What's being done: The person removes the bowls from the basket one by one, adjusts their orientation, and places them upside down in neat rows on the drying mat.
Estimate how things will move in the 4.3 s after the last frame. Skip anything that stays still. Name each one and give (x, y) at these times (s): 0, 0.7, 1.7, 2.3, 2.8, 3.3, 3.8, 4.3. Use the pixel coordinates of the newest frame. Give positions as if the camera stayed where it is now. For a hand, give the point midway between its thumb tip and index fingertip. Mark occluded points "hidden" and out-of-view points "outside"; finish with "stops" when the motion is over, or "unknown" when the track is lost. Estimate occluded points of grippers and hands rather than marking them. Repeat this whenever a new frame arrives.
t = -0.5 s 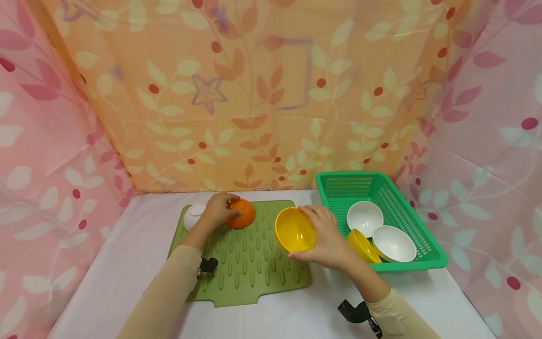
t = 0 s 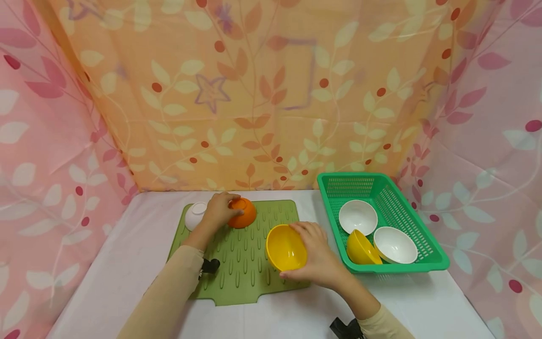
yellow bowl: (286, 248) (283, 253) (281, 253) (277, 256) (270, 249) (273, 253) (276, 251) (274, 255)
left hand: (240, 205) (237, 195) (262, 260) (263, 259) (259, 259) (260, 264) (259, 256) (261, 259)
right hand: (282, 251) (280, 257) (277, 257) (274, 262) (288, 240) (280, 251) stops

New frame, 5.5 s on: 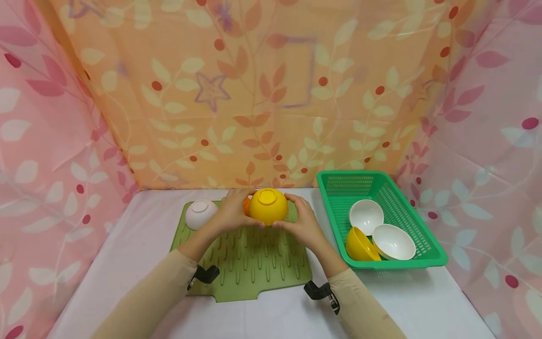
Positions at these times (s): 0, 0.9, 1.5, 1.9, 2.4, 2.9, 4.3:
white bowl: (366, 216) (366, 216) (366, 216) (366, 216) (366, 216) (366, 216) (359, 206)
left hand: (260, 209) (269, 205) (269, 208) (275, 199) stops
right hand: (277, 210) (281, 208) (281, 210) (281, 210) (280, 212) (303, 225) (359, 206)

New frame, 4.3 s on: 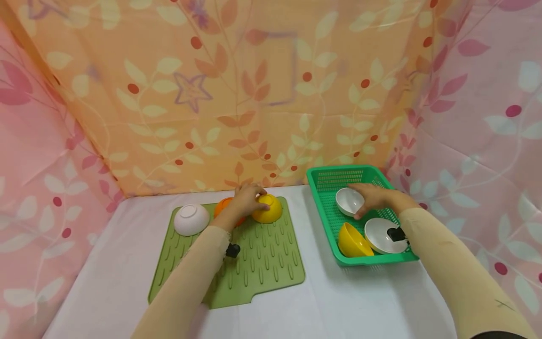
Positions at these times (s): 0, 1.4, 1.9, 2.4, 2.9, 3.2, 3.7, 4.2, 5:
white bowl: (350, 202) (329, 197) (293, 240) (274, 261) (273, 260) (276, 254) (275, 253) (274, 253) (266, 252)
left hand: (267, 201) (266, 201) (266, 201) (266, 200) (259, 196) (248, 224) (249, 251) (254, 256) (252, 256)
right hand: (350, 201) (326, 200) (290, 243) (270, 265) (269, 264) (272, 257) stops

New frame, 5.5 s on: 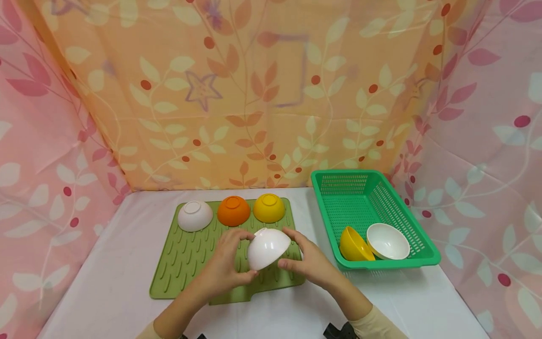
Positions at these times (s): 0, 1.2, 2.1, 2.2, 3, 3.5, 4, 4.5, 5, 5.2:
white bowl: (268, 249) (268, 249) (220, 239) (209, 241) (183, 249) stops
left hand: (255, 259) (255, 254) (209, 245) (197, 247) (170, 254) (170, 256) (174, 244) (177, 242) stops
right hand: (278, 245) (274, 248) (229, 242) (218, 242) (189, 250) (189, 252) (189, 252) (189, 252) (191, 247) (199, 243)

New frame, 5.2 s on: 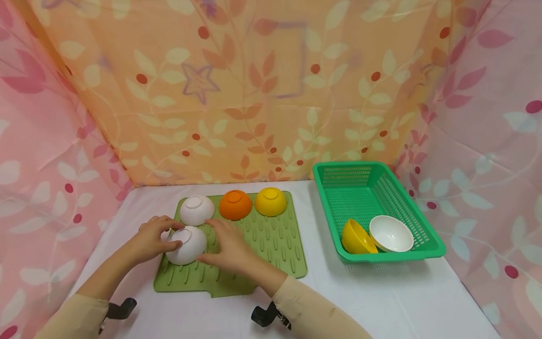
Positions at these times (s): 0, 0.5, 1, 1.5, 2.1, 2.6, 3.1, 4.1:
right hand: (200, 239) (237, 233) (280, 226) (341, 220) (361, 231) (359, 234) (360, 235) (352, 235)

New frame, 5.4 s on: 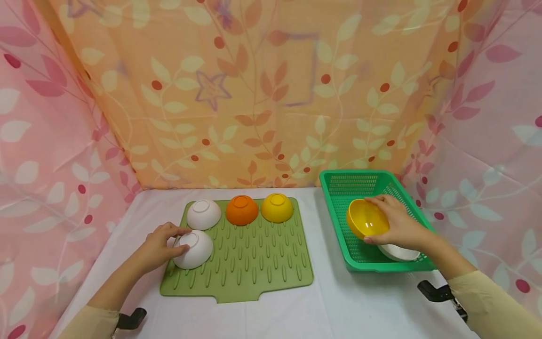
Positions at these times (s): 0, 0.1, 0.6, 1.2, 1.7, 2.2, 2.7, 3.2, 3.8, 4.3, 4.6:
yellow bowl: (368, 219) (366, 219) (346, 225) (297, 253) (286, 261) (285, 257) (285, 258) (285, 255) (284, 255) (274, 265) (272, 266)
left hand: (188, 241) (188, 241) (188, 242) (188, 242) (188, 243) (188, 242) (188, 243) (187, 242) (237, 250) (256, 270) (255, 269)
right hand: (364, 222) (363, 221) (342, 227) (292, 256) (281, 264) (281, 260) (282, 260) (281, 258) (280, 258) (271, 269) (268, 270)

